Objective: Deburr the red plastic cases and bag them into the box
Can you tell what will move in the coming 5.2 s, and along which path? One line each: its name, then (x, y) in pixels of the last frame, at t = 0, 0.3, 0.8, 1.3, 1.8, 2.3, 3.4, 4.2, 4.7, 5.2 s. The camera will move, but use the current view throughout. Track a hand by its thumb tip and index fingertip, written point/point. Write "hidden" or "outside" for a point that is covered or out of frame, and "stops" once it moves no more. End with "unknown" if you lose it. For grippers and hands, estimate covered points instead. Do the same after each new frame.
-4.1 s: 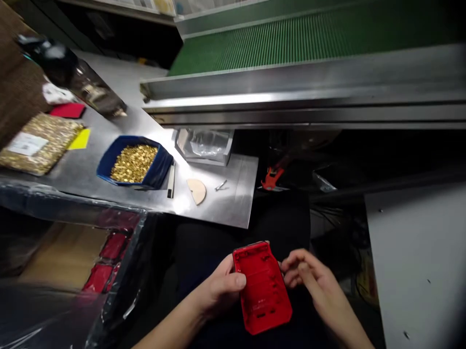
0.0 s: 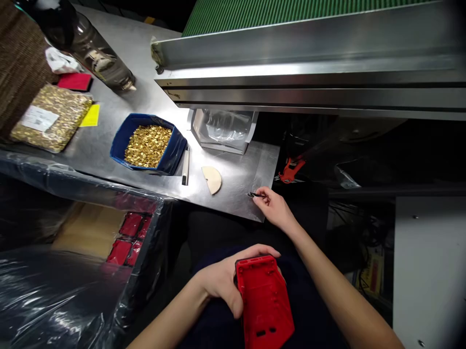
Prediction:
red plastic case with black trim: (264, 301) (272, 280) (276, 283) (276, 281) (273, 285) (271, 289) (274, 249) (280, 276) (276, 284) (278, 283)
metal nail clipper: (255, 195) (286, 235) (272, 258) (275, 253) (262, 254) (282, 193) (243, 190) stops
left hand: (232, 329)/(277, 257) (260, 294)/(277, 244) (278, 296)/(284, 246) (271, 280)/(283, 247) (267, 280)/(286, 259) (257, 287)/(287, 256) (266, 222)/(269, 215) (269, 246)/(288, 237) (263, 254)/(270, 224) (270, 252)/(281, 247)
right hand: (255, 196)/(255, 196) (289, 239)/(285, 231) (279, 269)/(270, 258) (289, 268)/(277, 254) (278, 264)/(263, 254) (282, 205)/(280, 195) (274, 271)/(275, 270) (291, 299)/(283, 298) (296, 312)/(277, 307) (279, 315)/(277, 308)

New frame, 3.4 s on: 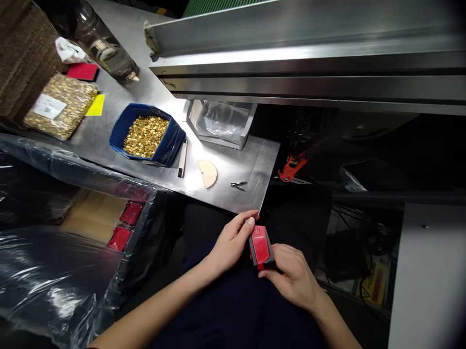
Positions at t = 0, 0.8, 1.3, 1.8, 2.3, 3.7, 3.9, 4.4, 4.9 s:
red plastic case with black trim: (261, 248) (262, 276) (256, 283) (259, 283) (224, 248) (246, 237) (249, 235) (252, 240) (249, 242)
left hand: (254, 220)/(260, 213) (251, 244)/(273, 236) (245, 251)/(257, 222) (252, 251)/(266, 246) (214, 261)/(231, 218) (234, 214)/(252, 212) (238, 211)/(257, 211) (248, 221)/(261, 213) (236, 211)/(251, 206)
right hand: (259, 270)/(260, 269) (272, 300)/(265, 298) (275, 313)/(257, 306) (256, 315)/(256, 307) (224, 270)/(224, 268) (252, 255)/(247, 259) (255, 252)/(249, 256) (251, 237)/(246, 228) (248, 239)/(243, 227)

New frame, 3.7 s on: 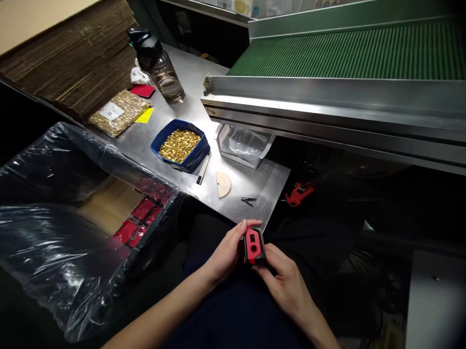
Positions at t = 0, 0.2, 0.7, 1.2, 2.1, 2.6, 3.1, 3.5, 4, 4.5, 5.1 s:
red plastic case with black trim: (253, 245) (257, 244) (259, 249) (256, 250) (230, 252) (225, 248) (231, 245) stops
half-round wooden scraper: (224, 184) (224, 184) (224, 184) (224, 184) (224, 184) (217, 181) (247, 246) (246, 247) (244, 245) (244, 246) (246, 241)
left hand: (246, 221)/(262, 224) (250, 219)/(267, 223) (258, 229)/(271, 225) (248, 219)/(261, 218) (225, 219)/(244, 223) (215, 220)/(235, 226) (226, 217)/(243, 228) (229, 218)/(243, 230) stops
right hand: (257, 264)/(252, 267) (260, 262)/(253, 264) (258, 247)/(254, 238) (256, 247)/(252, 236) (250, 238)/(243, 244) (214, 187)/(222, 176) (249, 249)/(246, 250) (246, 251)/(242, 252) (246, 248)/(246, 252) (247, 246)/(248, 251) (247, 246)/(249, 250)

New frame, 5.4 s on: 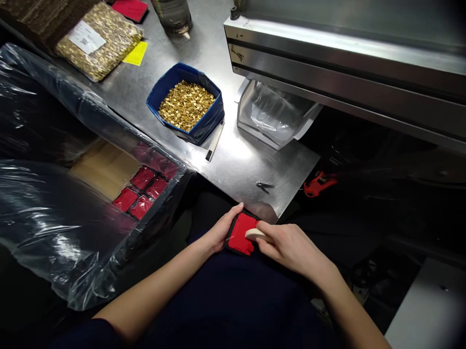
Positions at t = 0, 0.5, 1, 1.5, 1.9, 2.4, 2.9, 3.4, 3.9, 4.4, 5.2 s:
half-round wooden scraper: (256, 234) (255, 235) (290, 219) (244, 243) (254, 237) (251, 235) (258, 242) (251, 240) (260, 238) (252, 235) (251, 238)
right hand: (261, 239)/(258, 242) (262, 238)/(260, 242) (284, 221)/(282, 222) (255, 249)/(256, 250) (261, 246)/(263, 247) (258, 242)/(257, 241) (260, 247)/(262, 250) (258, 248)/(262, 252) (260, 245)/(264, 250) (257, 246)/(260, 249) (255, 247)/(258, 250)

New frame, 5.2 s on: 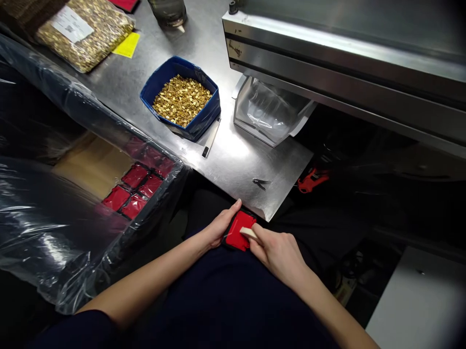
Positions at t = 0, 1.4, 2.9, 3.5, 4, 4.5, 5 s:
red plastic case with black trim: (240, 231) (237, 237) (268, 265) (245, 227) (255, 224) (280, 216) (275, 207)
half-round wooden scraper: (249, 233) (232, 153) stops
orange air blow gun: (312, 180) (306, 218) (306, 246) (310, 187) (324, 181) stops
left hand: (241, 201)/(251, 220) (229, 218)/(236, 205) (256, 275)/(270, 219) (236, 208)/(245, 198) (244, 202)/(251, 201) (265, 187)/(261, 177) (283, 108)/(275, 108)
right hand: (253, 242)/(255, 245) (311, 217)/(303, 207) (306, 246)/(324, 251) (316, 184)/(306, 177) (304, 197)/(302, 196) (277, 224)/(269, 241) (283, 224)/(265, 228)

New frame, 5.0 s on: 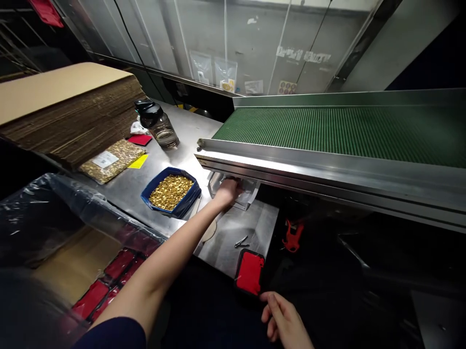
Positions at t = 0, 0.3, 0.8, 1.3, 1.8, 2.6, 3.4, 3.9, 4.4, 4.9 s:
red plastic case with black trim: (250, 271) (250, 271) (250, 271) (250, 271) (250, 271) (250, 271) (250, 271) (252, 266) (271, 266) (274, 306)
small clear plastic bag: hidden (242, 191) (256, 225) (266, 268) (274, 261) (255, 262) (222, 261) (230, 264) (232, 274) (255, 279)
left hand: (246, 184)/(242, 185) (244, 181)/(240, 182) (253, 218)/(252, 229) (271, 264)/(273, 256) (268, 262)/(253, 261) (243, 249)/(239, 253) (216, 249)/(207, 250) (220, 247)/(212, 250) (222, 246)/(217, 251) (250, 261)/(245, 270)
right hand: (269, 292)/(259, 303) (277, 293)/(267, 303) (260, 240)/(262, 234) (268, 251)/(270, 259) (284, 262)/(282, 268) (276, 275)/(280, 286) (252, 299)/(246, 303) (250, 280)/(249, 282) (272, 281)/(269, 277) (286, 342)/(284, 340)

